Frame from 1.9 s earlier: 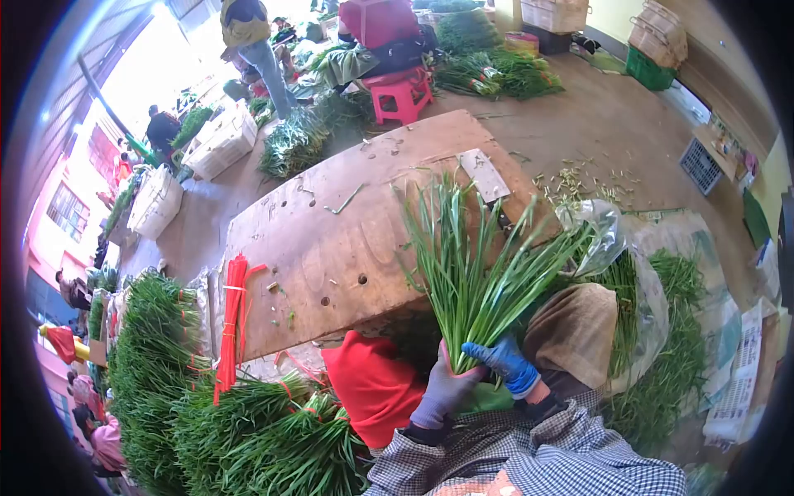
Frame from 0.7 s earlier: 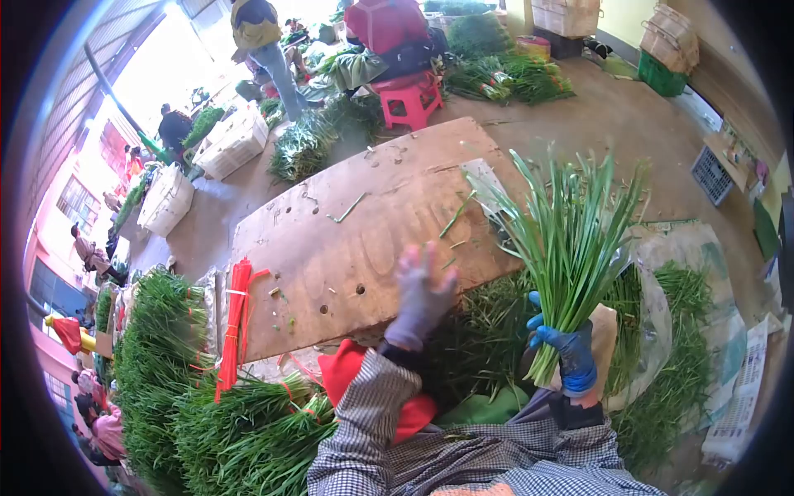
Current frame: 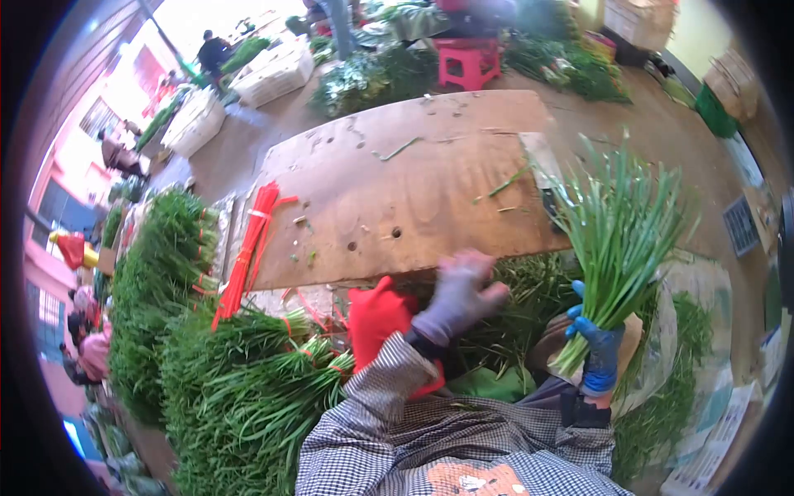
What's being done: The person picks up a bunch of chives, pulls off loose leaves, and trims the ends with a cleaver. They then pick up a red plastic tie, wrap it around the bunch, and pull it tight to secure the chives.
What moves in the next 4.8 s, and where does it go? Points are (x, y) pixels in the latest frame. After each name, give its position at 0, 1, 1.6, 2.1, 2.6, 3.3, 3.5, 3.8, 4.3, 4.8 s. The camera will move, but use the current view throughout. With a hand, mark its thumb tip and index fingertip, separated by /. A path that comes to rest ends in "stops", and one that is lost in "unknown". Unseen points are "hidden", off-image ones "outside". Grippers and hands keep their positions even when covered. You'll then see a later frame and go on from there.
bunch of green chives: (610, 254) (617, 232) (592, 234) (612, 247) (624, 237) (281, 225) (239, 175) (418, 114) (449, 179) (433, 181)
red plastic tie: hidden (340, 319) (345, 331) (278, 276) (426, 209) (417, 197) (395, 202) (400, 220) (388, 244) (382, 249)
left hand: (501, 291)/(495, 260) (365, 334)/(355, 331) (354, 329)/(357, 332) (338, 368)/(340, 347) (360, 216)/(377, 191) (320, 246)/(331, 228) (302, 230)/(306, 211) (369, 200)/(363, 185) (398, 223)/(393, 198) (389, 227)/(373, 191)
right hand: (579, 317)/(589, 284) (564, 307)/(580, 283) (548, 305)/(565, 274) (575, 319)/(590, 286) (587, 304)/(599, 274) (419, 267)/(418, 234) (452, 212)/(446, 188) (429, 224)/(437, 218) (400, 259)/(416, 262) (395, 261)/(408, 262)

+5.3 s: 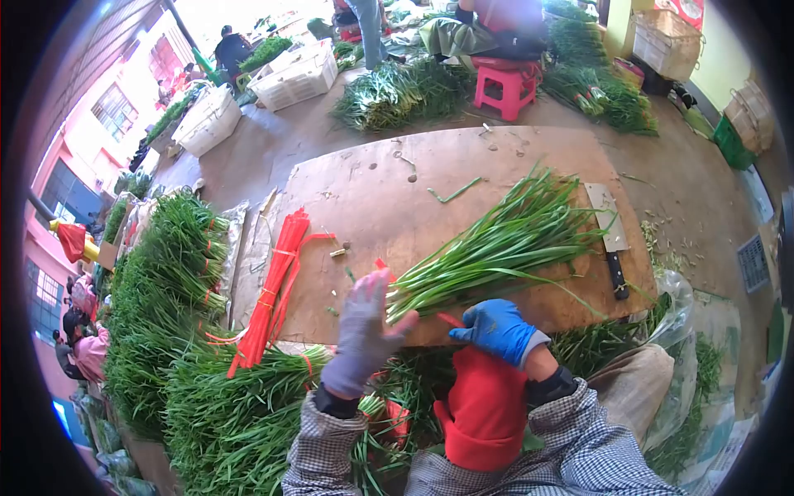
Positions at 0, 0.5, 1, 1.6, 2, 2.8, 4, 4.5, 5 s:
bunch of green chives: (496, 248) (496, 241) (487, 248) (483, 251) (479, 251) (465, 246) (483, 239) (473, 239) (488, 231)
red plastic tie: (442, 316) (395, 281) (425, 305) (399, 278) (413, 279) (421, 294) stops
left hand: (416, 316)/(386, 268) (413, 311)/(397, 272) (406, 313)/(394, 275) (395, 315)/(388, 284) (385, 308)/(380, 274) (333, 284)/(331, 269) (380, 269)/(373, 255) (371, 259)/(369, 261) (364, 259)/(361, 251)
right hand: (458, 334)/(469, 331) (445, 321)/(455, 320) (464, 336)/(478, 327) (464, 326)/(474, 322) (442, 337)/(455, 337) (488, 320)/(487, 326) (553, 329)/(546, 327) (529, 325)/(521, 321) (513, 332)/(506, 325)

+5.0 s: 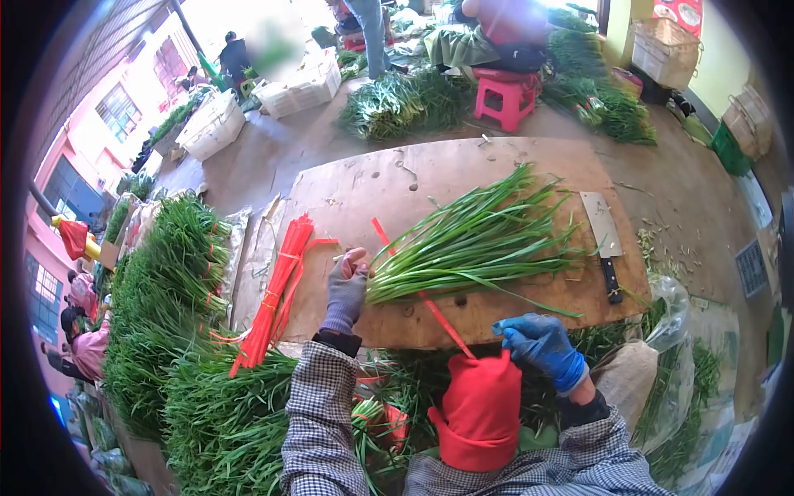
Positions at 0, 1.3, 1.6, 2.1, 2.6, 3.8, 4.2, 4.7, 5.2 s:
left hand: (366, 264)/(363, 256) (489, 305)/(496, 281) (564, 220)/(562, 206) (526, 173)/(520, 168) (526, 166)/(523, 168) (563, 212)/(564, 204) (544, 232)/(534, 207) (547, 236)/(534, 204) (547, 239)/(532, 202)
right hand: (508, 332)/(501, 326) (660, 433)/(657, 433) (651, 442)/(647, 444) (639, 431)/(637, 431) (636, 434)/(635, 432) (640, 440)/(638, 437) (656, 430)/(654, 425) (600, 237)/(600, 226) (556, 221)/(560, 218)

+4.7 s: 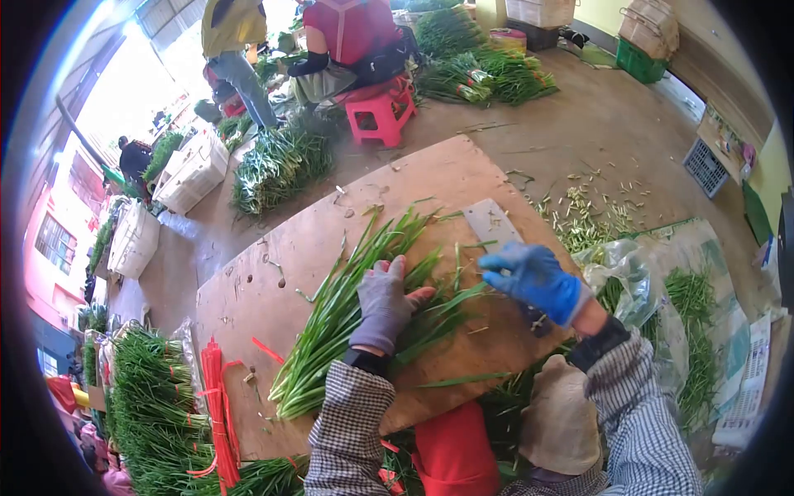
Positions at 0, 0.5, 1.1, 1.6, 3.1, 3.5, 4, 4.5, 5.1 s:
left hand: (429, 291)/(401, 260) (430, 296)/(398, 258) (429, 290)/(399, 257) (426, 291)/(402, 262) (635, 419)/(640, 398) (607, 433)/(601, 419) (592, 437)/(584, 428) (584, 443)/(579, 437) (580, 447)/(576, 441)
right hand: (490, 276)/(486, 262) (435, 266)/(441, 259) (588, 282)/(590, 281) (469, 285)/(466, 279) (634, 434)/(633, 425) (637, 419)/(656, 392) (628, 417)/(649, 390) (641, 422)/(641, 417) (608, 436)/(609, 432)

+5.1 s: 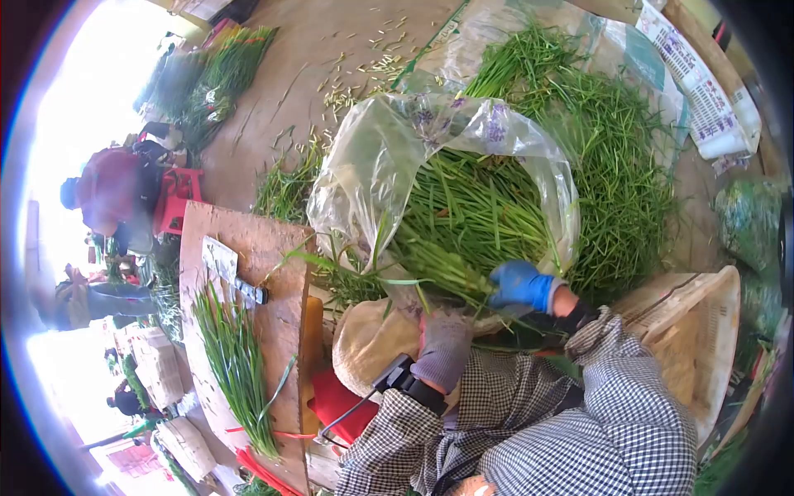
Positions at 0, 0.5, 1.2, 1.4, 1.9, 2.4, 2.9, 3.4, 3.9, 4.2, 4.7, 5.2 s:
bunch of chives with pale ends: (447, 267) (457, 276) (437, 288) (440, 290) (442, 290) (446, 290) (461, 260) (612, 198) (551, 188) (226, 449) (227, 394) (255, 356)
left hand: (457, 338)/(454, 332) (463, 342)/(457, 332) (464, 296)/(459, 293) (465, 301)/(461, 299) (462, 298)/(462, 298) (472, 297)/(464, 290) (511, 320)/(508, 311) (564, 370)/(549, 322) (577, 467)/(569, 485) (305, 433)/(178, 403) (255, 433)/(223, 415) (276, 394)/(245, 384)
right hand: (493, 299)/(499, 289) (492, 314)/(503, 298) (496, 321)/(488, 314) (531, 267)/(528, 256) (521, 279)/(525, 268) (504, 333)/(499, 313) (482, 332)/(486, 296) (629, 280)/(628, 251) (628, 290)/(634, 259) (290, 442)/(254, 434) (207, 368)/(165, 331) (250, 307)/(232, 280)

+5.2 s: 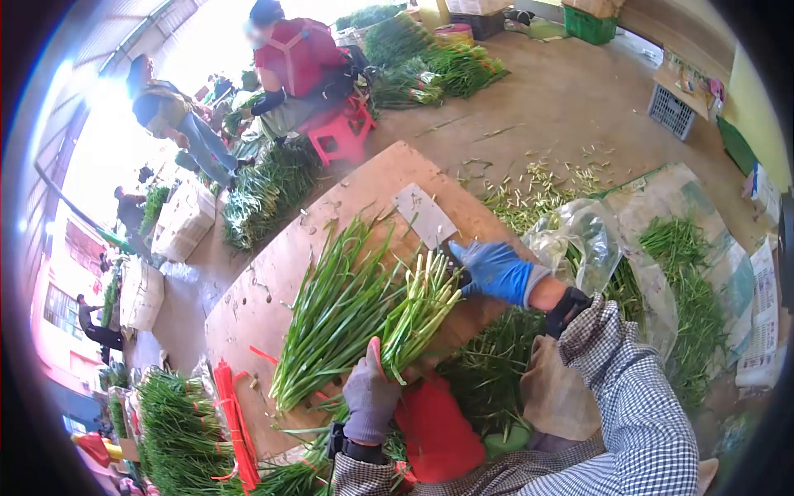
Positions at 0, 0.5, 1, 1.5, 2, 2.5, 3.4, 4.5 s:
bunch of chives with pale ends: (412, 322) (417, 327) (421, 314) (424, 314) (432, 310) (428, 324) (416, 328) (421, 349)
black-handled cleaver: (429, 221) (474, 234) (476, 236) (499, 266) (487, 262) (506, 278) (447, 273) (451, 246)
left hand: (397, 368)/(373, 338) (416, 376)/(381, 330) (440, 334)/(425, 308) (429, 316)/(423, 308) (450, 320)/(419, 279) (454, 330)/(429, 297) (450, 331)/(433, 298) (415, 389)/(396, 342)
right hand: (457, 281)/(457, 247) (526, 291)/(524, 257) (513, 286)/(518, 258) (525, 297)/(522, 277) (523, 304)/(513, 281) (549, 332)/(549, 316) (488, 295)/(494, 287) (494, 324)/(489, 306)

